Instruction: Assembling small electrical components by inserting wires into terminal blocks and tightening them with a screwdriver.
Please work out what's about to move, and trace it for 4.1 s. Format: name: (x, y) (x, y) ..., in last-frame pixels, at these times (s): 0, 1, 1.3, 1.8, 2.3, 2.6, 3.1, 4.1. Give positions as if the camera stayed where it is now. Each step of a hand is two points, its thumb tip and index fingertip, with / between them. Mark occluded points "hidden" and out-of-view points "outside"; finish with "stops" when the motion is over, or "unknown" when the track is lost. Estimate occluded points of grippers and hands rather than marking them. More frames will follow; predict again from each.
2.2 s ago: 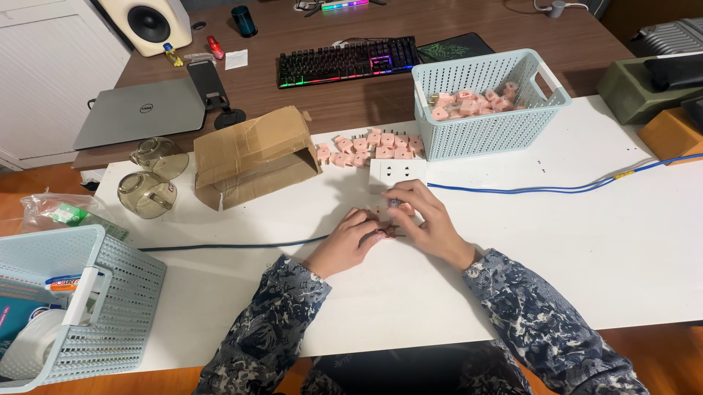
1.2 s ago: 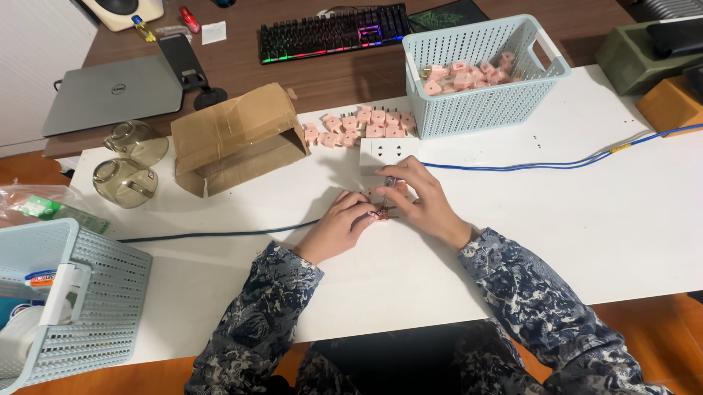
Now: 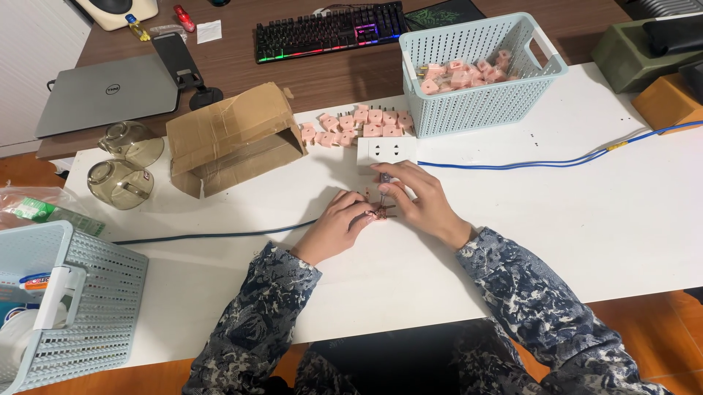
small clear-handled screwdriver: (383, 185) (384, 187) (385, 189) (383, 186) (422, 178) (413, 211) stops
right hand: (381, 187)/(374, 168) (383, 188)/(371, 171) (376, 196)/(375, 176) (377, 190)/(375, 170) (408, 178)/(405, 156) (391, 220)/(392, 212) (391, 217)/(393, 209) (385, 207)/(381, 203)

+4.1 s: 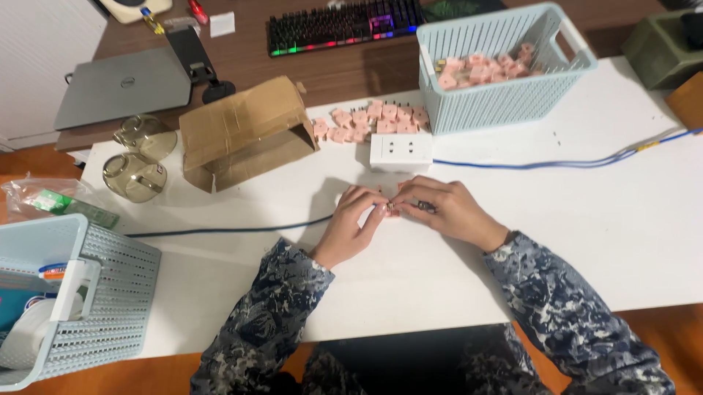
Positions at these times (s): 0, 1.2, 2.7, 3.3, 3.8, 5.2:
small clear-handled screwdriver: (428, 207) (426, 209) (424, 217) (431, 216) (434, 173) (399, 197)
right hand: (398, 206)/(395, 202) (399, 216)/(398, 210) (398, 217)/(395, 212) (405, 220)/(403, 217) (424, 179)/(417, 162) (397, 202)/(390, 184)

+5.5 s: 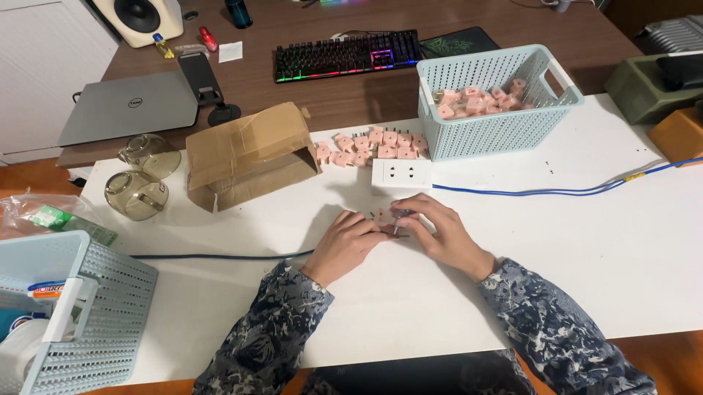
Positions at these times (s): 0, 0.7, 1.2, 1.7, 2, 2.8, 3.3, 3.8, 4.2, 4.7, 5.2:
small clear-handled screwdriver: (399, 218) (398, 219) (399, 220) (399, 217) (399, 216) (398, 218) (398, 217) (399, 219) (399, 219) (423, 195) (423, 185)
left hand: (379, 236)/(385, 241) (380, 235)/(382, 242) (378, 235)/(381, 241) (380, 236)/(382, 240) (381, 236)/(383, 241) (380, 235)/(380, 241) (382, 234)/(380, 242) (380, 234)/(378, 241) (381, 235)/(378, 243) (382, 237)/(387, 237) (377, 220)/(378, 204)
right hand: (400, 222)/(394, 204) (399, 222)/(392, 205) (397, 221)/(386, 202) (395, 222)/(390, 205) (396, 220)/(389, 201) (393, 221)/(386, 200) (393, 219)/(387, 199) (393, 223)/(387, 203) (395, 217)/(385, 203) (427, 193)/(421, 173) (422, 193)/(413, 169)

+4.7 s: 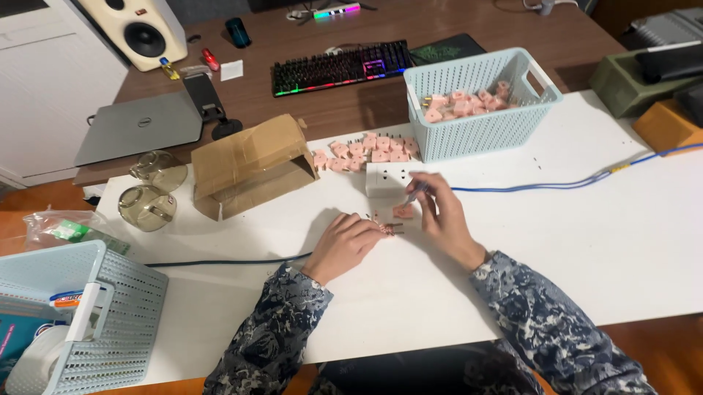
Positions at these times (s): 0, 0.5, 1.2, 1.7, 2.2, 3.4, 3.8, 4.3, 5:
small clear-handled screwdriver: (414, 194) (415, 185) (418, 181) (417, 186) (407, 202) (393, 214) (392, 214) (390, 215) (391, 209)
left hand: (379, 236)/(383, 237) (374, 221)/(375, 206) (388, 235)/(388, 220) (391, 239)/(389, 225) (391, 244)/(386, 231) (390, 241)/(381, 230) stops
right hand: (418, 193)/(411, 173) (414, 193)/(404, 170) (414, 189)/(409, 167) (414, 190)/(408, 168) (405, 204)/(405, 180) (399, 215)/(390, 200) (388, 219)/(382, 201) (383, 220)/(377, 199) (385, 214)/(380, 197)

